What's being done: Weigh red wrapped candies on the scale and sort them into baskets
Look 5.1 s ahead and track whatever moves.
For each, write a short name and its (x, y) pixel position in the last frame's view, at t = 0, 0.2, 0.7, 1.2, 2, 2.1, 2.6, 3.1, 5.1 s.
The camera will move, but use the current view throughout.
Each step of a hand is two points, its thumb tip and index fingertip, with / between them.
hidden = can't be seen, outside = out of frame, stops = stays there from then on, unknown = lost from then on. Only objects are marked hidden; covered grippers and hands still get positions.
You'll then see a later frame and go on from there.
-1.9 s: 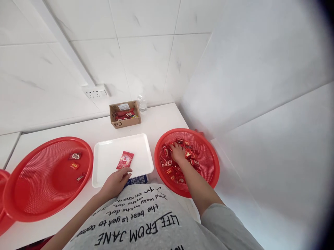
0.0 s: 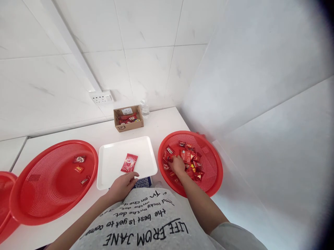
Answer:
large pink-red candy packet: (129, 163) (129, 163) (129, 163) (129, 163) (129, 163) (129, 163) (129, 163) (129, 163) (126, 169)
small orange-red candy: hidden hidden hidden (138, 166) (121, 153) stops
red candy with pale lettering: hidden hidden hidden (135, 178) (118, 166) (116, 164) (117, 158) stops
dark red wrapped candy: hidden hidden (156, 169) (147, 169) (150, 169) (149, 169) (142, 164) (135, 166) (135, 169)
left hand: (136, 179)/(139, 177) (136, 179)/(139, 177) (148, 173)/(150, 169) (138, 166)/(140, 167) (119, 162)/(114, 155) (117, 162)/(112, 154) (117, 159)/(109, 151) (127, 169)/(127, 163) (125, 167)/(125, 165)
right hand: (170, 162)/(171, 160) (170, 162)/(170, 159) (154, 176)/(156, 174) (144, 173)/(145, 170) (149, 172)/(153, 158) (148, 172)/(153, 157) (146, 168)/(151, 150) (139, 182)/(136, 166) (172, 174)/(169, 172)

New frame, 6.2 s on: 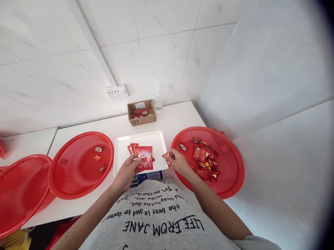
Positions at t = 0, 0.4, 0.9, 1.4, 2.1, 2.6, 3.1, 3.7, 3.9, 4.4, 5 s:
large pink-red candy packet: (145, 156) (146, 157) (152, 160) (159, 164) (156, 162) (155, 163) (155, 163) (166, 158) (179, 154) (180, 155) (183, 152)
dark red wrapped candy: (151, 162) (151, 162) (151, 162) (151, 162) (151, 162) (151, 162) (151, 162) (151, 162) (147, 152) (139, 157) hidden
red and white patterned candy: (168, 158) (155, 149) (155, 149) (155, 149) (155, 149) (155, 149) (155, 149) (155, 149) (155, 149) (155, 149) (153, 153)
left hand: (142, 157)/(141, 157) (144, 157)/(144, 156) (149, 159)/(152, 156) (155, 159)/(158, 160) (152, 156)/(155, 159) (153, 157)/(155, 163) (153, 157)/(153, 164) (154, 162)/(155, 165) (155, 166)/(158, 157) (141, 163)/(142, 153) (159, 162)/(161, 151)
right hand: (165, 155)/(166, 155) (161, 155)/(160, 148) (156, 162)/(157, 165) (154, 168)/(153, 171) (162, 160)/(160, 167) (161, 161)/(159, 169) (160, 161)/(159, 169) (171, 157)/(169, 162) (183, 155)/(182, 158) (183, 156)/(184, 159) (178, 160)/(176, 159)

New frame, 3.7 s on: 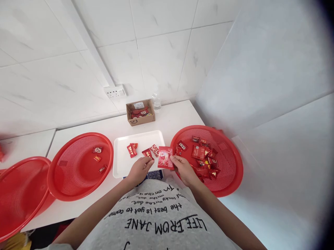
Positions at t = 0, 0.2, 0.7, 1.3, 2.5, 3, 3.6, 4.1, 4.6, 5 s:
large pink-red candy packet: (165, 158) (179, 153) (179, 154) (182, 150) stops
small orange-red candy: (134, 146) (134, 146) (134, 146) (134, 146) (134, 146) (134, 146) (134, 146) (134, 146) (137, 142) (133, 156)
dark red wrapped candy: (148, 153) (147, 151) (139, 157) hidden (129, 162) (129, 162) (138, 158) (133, 156) (95, 154) (88, 152)
red and white patterned candy: (155, 150) (155, 150) (155, 150) (156, 151) (135, 154) (135, 154) hidden hidden (102, 151) (104, 149)
red plastic basket: (81, 166) (81, 166) (81, 166) (81, 166) (34, 183) outside stops
red plastic basket: (22, 194) (22, 194) (22, 194) (22, 194) (22, 194) (74, 146) (84, 153) stops
left hand: (154, 161)/(155, 164) (155, 165)/(158, 156) (141, 162)/(141, 152) (158, 161)/(160, 150) (53, 173)/(51, 174) (48, 169)/(58, 165) (70, 162)/(78, 152) (111, 163)/(120, 162) (75, 152)/(92, 149) (103, 162)/(111, 161)
right hand: (170, 156)/(169, 161) (182, 153)/(181, 157) (182, 155)/(183, 157) (178, 159)/(175, 158) (134, 169)/(136, 169) (135, 169)/(136, 169) (131, 160)/(134, 146) (118, 156)/(119, 153) (124, 156)/(128, 145) (129, 159)/(125, 156)

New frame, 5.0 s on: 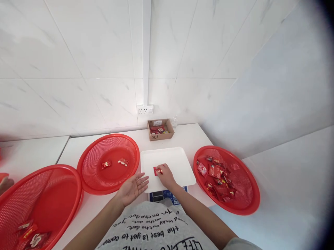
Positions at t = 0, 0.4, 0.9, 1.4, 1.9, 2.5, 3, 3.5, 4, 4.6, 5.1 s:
small orange-red candy: (159, 170) (150, 184) (134, 168) (121, 156) stops
red candy with pale lettering: (157, 171) (147, 181) (113, 157) (120, 160) stops
red and yellow snack packet: hidden hidden hidden hidden hidden hidden hidden (238, 170) (213, 175) (208, 173) (202, 171)
left hand: (141, 173)/(145, 173) (150, 178)/(151, 177) (116, 157)/(120, 153) (148, 165)/(152, 161) (161, 166)/(165, 162) (171, 166)/(174, 162) (170, 167)/(172, 163) (188, 170)/(188, 167) (202, 168)/(201, 172) (196, 165)/(194, 171) (198, 167)/(189, 161)
right hand: (159, 172)/(155, 169) (150, 194)/(147, 172) (195, 178)/(194, 170) (210, 194)/(206, 180) unknown

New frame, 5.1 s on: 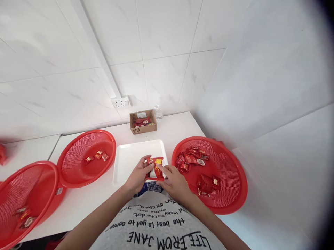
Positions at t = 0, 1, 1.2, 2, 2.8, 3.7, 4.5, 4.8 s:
red and yellow snack packet: (155, 167) (160, 170) (160, 169) (135, 155) stops
slim red and white candy: (165, 184) (163, 182) (163, 182) (173, 172) (154, 171) (150, 171) stops
left hand: (154, 162)/(152, 156) (163, 174)/(163, 169) (162, 173)/(163, 168) (136, 159)/(128, 151) (156, 172)/(158, 178) (152, 172)/(154, 175) (152, 174)/(153, 178) (153, 175)/(153, 178)
right hand: (158, 180)/(157, 164) (162, 175)/(164, 177) (162, 174)/(163, 176) (172, 171)/(171, 165) (181, 163)/(178, 157) (187, 171)/(187, 168) (201, 162)/(199, 158) (198, 164)/(195, 161)

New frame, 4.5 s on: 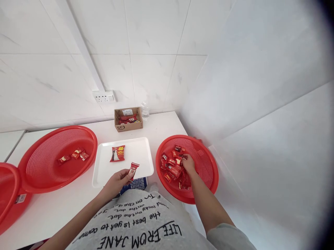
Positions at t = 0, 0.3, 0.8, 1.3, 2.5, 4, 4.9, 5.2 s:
slim red and white candy: (133, 170) (133, 171) (133, 172) (127, 172) (113, 172) (113, 172) (125, 162) (126, 162)
red candy with white label: hidden hidden (165, 158) (169, 161) (131, 155) (131, 155) (132, 152) (132, 152)
small red wrapped candy: hidden hidden hidden hidden (130, 174) (126, 164) hidden hidden
left hand: (135, 172)/(136, 176) (136, 172)/(136, 176) (136, 175)/(136, 178) (130, 174)/(130, 175) (97, 197)/(102, 192) (92, 196)/(96, 196) stops
right hand: (182, 158)/(181, 155) (180, 160)/(177, 158) (165, 159)/(166, 155) (166, 160)/(170, 159) (127, 163)/(132, 161) (118, 175)/(119, 168) (124, 165)/(130, 151) (113, 168)/(117, 153)

